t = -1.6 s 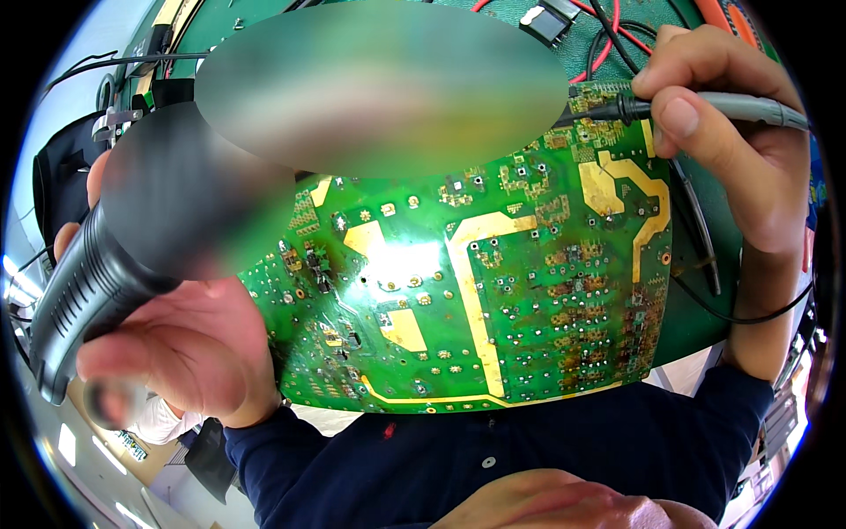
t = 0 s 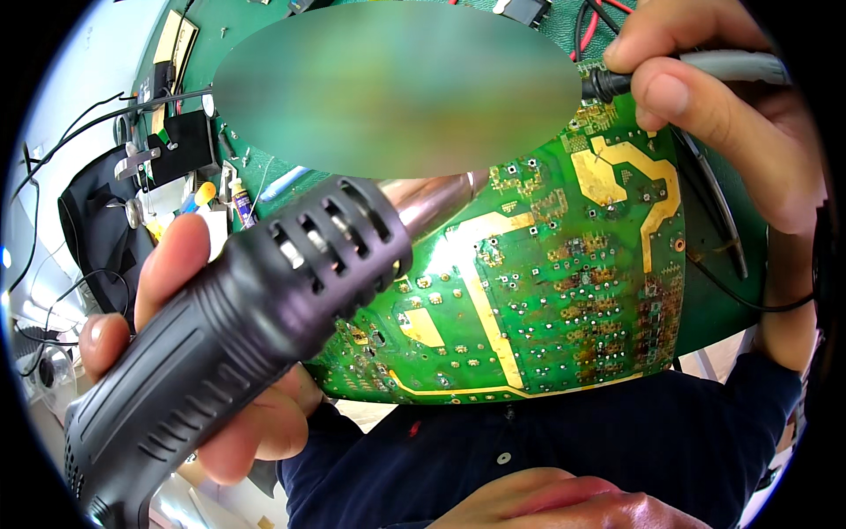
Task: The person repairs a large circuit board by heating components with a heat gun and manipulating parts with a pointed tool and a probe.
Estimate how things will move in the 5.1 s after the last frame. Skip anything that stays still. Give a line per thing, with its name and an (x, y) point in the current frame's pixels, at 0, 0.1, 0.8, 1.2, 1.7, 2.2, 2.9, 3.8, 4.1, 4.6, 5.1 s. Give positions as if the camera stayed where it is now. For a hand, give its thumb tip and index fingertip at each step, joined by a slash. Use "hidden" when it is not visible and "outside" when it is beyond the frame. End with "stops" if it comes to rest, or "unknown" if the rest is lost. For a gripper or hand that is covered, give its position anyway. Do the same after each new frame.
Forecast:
black heat gun: (251, 311) (263, 307) (252, 301) (227, 257) (245, 229) (275, 228) (234, 263) (246, 201) (239, 234) (249, 229) (284, 229)
gray and black test probe: hidden hidden hidden (683, 83) (672, 120) (701, 82) (684, 195) (650, 177) (769, 112) hidden (707, 81)
left hand: (232, 488)/(94, 304) (233, 479)/(99, 301) (218, 475)/(93, 302) (195, 451)/(83, 275) (198, 404)/(121, 208) (207, 395)/(133, 216) (187, 400)/(120, 223) (161, 370)/(230, 202) (174, 399)/(225, 190) (188, 405)/(133, 229) (190, 415)/(191, 195)

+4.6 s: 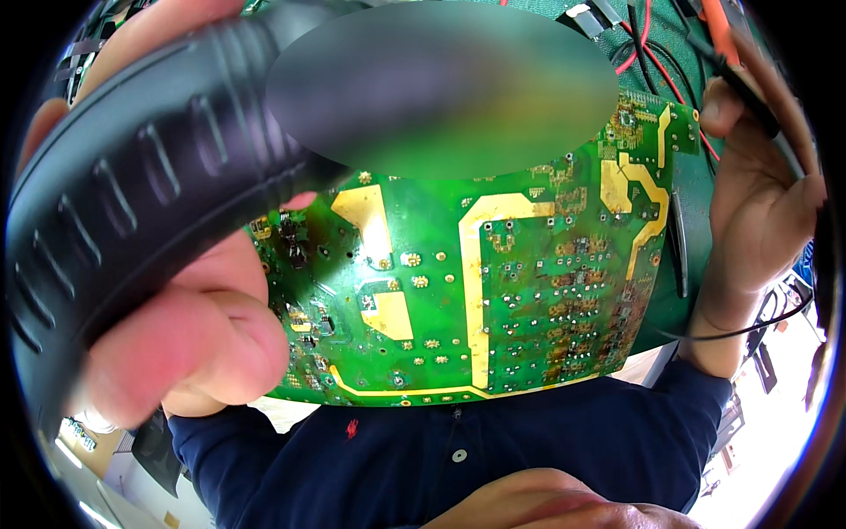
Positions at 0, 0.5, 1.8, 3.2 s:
black heat gun: (225, 126) (261, 147) (173, 202) hidden
gray and black test probe: (756, 106) (708, 138) (766, 162) (736, 213)

